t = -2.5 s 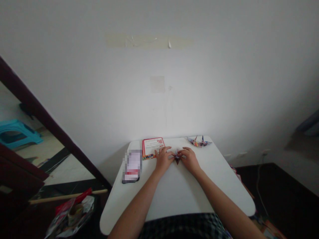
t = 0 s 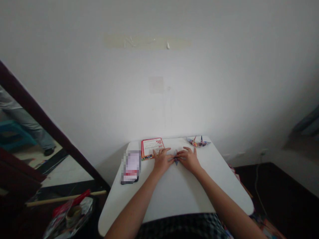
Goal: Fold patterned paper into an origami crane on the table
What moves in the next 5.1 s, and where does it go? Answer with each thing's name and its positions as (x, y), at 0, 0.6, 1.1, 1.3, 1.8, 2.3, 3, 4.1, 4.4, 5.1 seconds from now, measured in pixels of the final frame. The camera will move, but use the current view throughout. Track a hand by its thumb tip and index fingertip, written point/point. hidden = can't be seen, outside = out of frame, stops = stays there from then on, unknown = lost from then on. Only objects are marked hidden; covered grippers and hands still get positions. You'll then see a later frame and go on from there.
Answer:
right hand: (178, 158)/(176, 157) (178, 159)/(178, 158) (179, 158)/(178, 156) (179, 159)/(177, 156) (179, 158)/(178, 156) (179, 158)/(179, 157) (179, 159)/(177, 156) (179, 157)/(178, 152) (179, 155)/(179, 153) (183, 151)/(182, 151)

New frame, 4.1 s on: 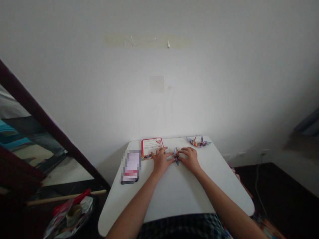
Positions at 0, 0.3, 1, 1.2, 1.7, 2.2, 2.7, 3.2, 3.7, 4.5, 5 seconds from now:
right hand: (179, 157)/(179, 152) (180, 155)/(179, 152) (183, 151)/(182, 150) (182, 152)/(181, 152) (180, 154)/(179, 153) (178, 155)/(178, 154) stops

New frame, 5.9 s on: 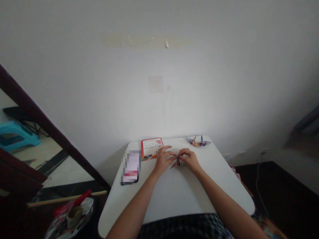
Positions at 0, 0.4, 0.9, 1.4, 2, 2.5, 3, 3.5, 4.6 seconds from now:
right hand: (180, 157)/(179, 157) (179, 158)/(179, 158) (179, 157)/(177, 156) (177, 159)/(177, 158) (177, 158)/(177, 158) (180, 154)/(180, 154) (179, 154)/(178, 150) (179, 154)/(178, 154) (178, 155)/(178, 155)

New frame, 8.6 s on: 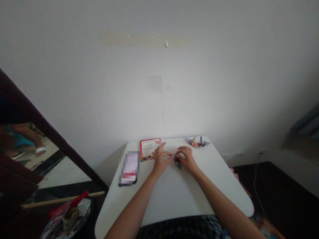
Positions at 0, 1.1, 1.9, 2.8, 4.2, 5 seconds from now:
patterned origami paper crane: (177, 160) (174, 153) (174, 159) stops
left hand: (172, 156)/(172, 157) (167, 152)/(167, 152) (170, 158)/(170, 159) (174, 160)/(174, 161) (172, 160)/(172, 160) (171, 159)/(171, 159)
right hand: (177, 155)/(176, 154) (178, 155)/(179, 157) stops

